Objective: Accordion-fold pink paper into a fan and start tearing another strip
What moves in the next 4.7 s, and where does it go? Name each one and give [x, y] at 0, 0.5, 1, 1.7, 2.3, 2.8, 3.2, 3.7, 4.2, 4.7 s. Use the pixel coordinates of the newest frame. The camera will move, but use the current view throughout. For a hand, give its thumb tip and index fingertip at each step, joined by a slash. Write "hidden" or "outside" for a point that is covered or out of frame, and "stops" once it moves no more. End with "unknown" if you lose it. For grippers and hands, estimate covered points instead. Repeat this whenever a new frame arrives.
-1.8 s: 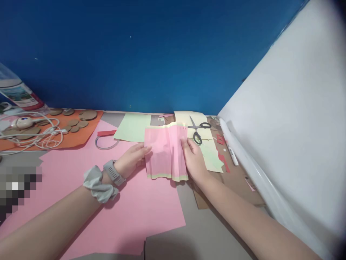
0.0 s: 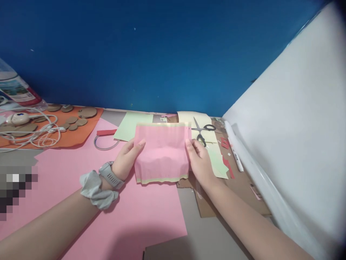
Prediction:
pleated pink paper with yellow-green edges: [163, 153] [160, 167] [160, 202] [151, 183] [152, 181] [147, 177] [149, 184] [152, 195] [152, 197] [152, 193]
left hand: [144, 140]/[148, 142] [130, 130]/[142, 136] [155, 155]/[153, 161] [146, 142]/[139, 150] [146, 141]/[141, 148] [142, 140]/[137, 148] [147, 156]/[147, 151] [157, 166]/[150, 166] [157, 165]/[151, 168] [147, 163]/[148, 166]
right hand: [188, 141]/[185, 150] [179, 146]/[181, 157] [166, 167]/[175, 172] [172, 154]/[180, 163] [169, 158]/[171, 165] [171, 156]/[173, 162] [170, 156]/[168, 162] [163, 167]/[166, 166] [161, 172]/[161, 164] [166, 165]/[166, 167]

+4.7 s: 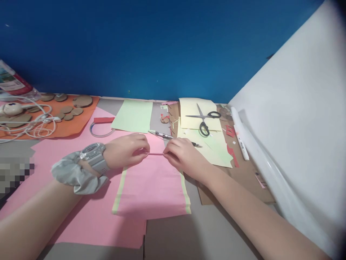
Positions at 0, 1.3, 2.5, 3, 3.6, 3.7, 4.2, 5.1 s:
pleated pink paper with yellow-green edges: [152, 182] [142, 180] [152, 198] [151, 200] [154, 196] [154, 197] [153, 202] [146, 170]
left hand: [146, 152]/[147, 155] [129, 160]/[128, 152] [149, 158]/[143, 169] [150, 161]/[146, 169] [148, 159]/[150, 161] [149, 159]/[151, 161] [149, 156]/[145, 166] [129, 137]/[127, 146]
right hand: [166, 154]/[166, 156] [167, 155]/[169, 159] [163, 164]/[151, 159] [158, 168]/[151, 159] [167, 156]/[161, 160] [164, 159]/[163, 164] [160, 167]/[170, 173] [174, 146]/[180, 154]

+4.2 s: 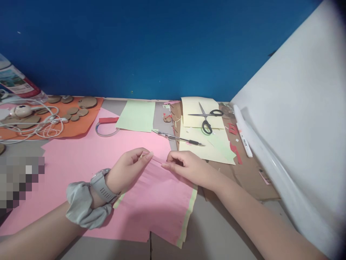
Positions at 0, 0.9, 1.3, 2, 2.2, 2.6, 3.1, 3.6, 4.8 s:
pleated pink paper with yellow-green edges: [158, 197] [151, 167] [149, 159] [145, 157] [144, 157] [144, 156] [145, 157] [143, 159] [148, 142]
left hand: [153, 154]/[149, 163] [134, 135]/[132, 144] [125, 133]/[129, 130] [135, 185]/[136, 186] [135, 185]/[135, 185] [128, 183]/[125, 188] [137, 187]/[141, 165] [117, 174]/[106, 183] [122, 172]/[127, 164]
right hand: [165, 164]/[174, 170] [177, 144]/[183, 151] [184, 140]/[183, 133] [159, 185]/[153, 186] [163, 181]/[156, 182] [162, 174]/[164, 176] [162, 176]/[164, 179] [170, 169]/[175, 173] [172, 170]/[171, 167]

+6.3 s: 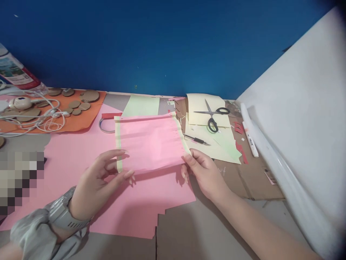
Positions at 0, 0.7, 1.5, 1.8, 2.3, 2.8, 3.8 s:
pleated pink paper with yellow-green edges: [151, 144] [155, 142] [155, 151] [155, 152] [155, 154] [154, 159] [155, 157]
left hand: [128, 171]/[125, 154] [123, 169]/[117, 151] [135, 171]/[132, 165] [136, 174]/[134, 168] [136, 177]/[137, 172] [137, 183]/[137, 180] [137, 178]/[134, 182]
right hand: [183, 152]/[187, 165] [191, 157]/[193, 172] [166, 179]/[165, 164] [166, 176]/[164, 170] [167, 173]/[166, 175] [173, 177]/[167, 179] [167, 174]/[170, 178]

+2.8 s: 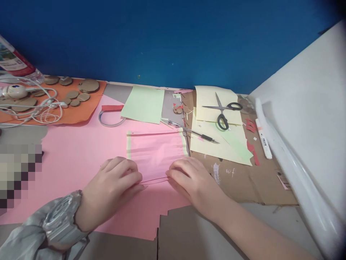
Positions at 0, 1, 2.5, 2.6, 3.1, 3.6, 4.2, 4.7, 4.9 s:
left hand: [139, 182]/[138, 179] [139, 176]/[136, 180] [132, 173]/[124, 178] [132, 176]/[123, 180] [138, 179]/[136, 176] [146, 179]/[147, 180] [139, 182]/[136, 187] [128, 187]/[124, 189] [123, 186]/[122, 186]
right hand: [177, 177]/[171, 178] [171, 173]/[174, 177] [184, 173]/[186, 180] [187, 175]/[188, 183] [178, 177]/[180, 179] [166, 180]/[168, 181] [180, 175]/[185, 183] [189, 174]/[194, 184] [189, 172]/[193, 183]

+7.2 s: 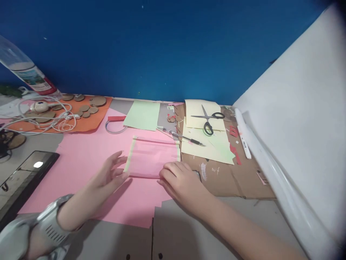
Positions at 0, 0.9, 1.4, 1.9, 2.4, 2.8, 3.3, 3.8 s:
pleated pink paper with yellow-green edges: [153, 158] [152, 158] [149, 160] [151, 157] [156, 153] [154, 155] [143, 155] [154, 146]
left hand: [126, 169]/[124, 153] [154, 183]/[157, 184] [157, 189]/[162, 185] [153, 183]/[156, 178] [158, 177]/[159, 179] [159, 178]/[161, 184] [145, 178]/[149, 177] [149, 172]/[149, 171]
right hand: [163, 179]/[165, 179] [160, 182]/[164, 179] [167, 180]/[162, 174] [168, 178]/[166, 178] [166, 176]/[164, 173] [164, 178]/[158, 171] [170, 181]/[176, 153] [184, 159]/[184, 168]

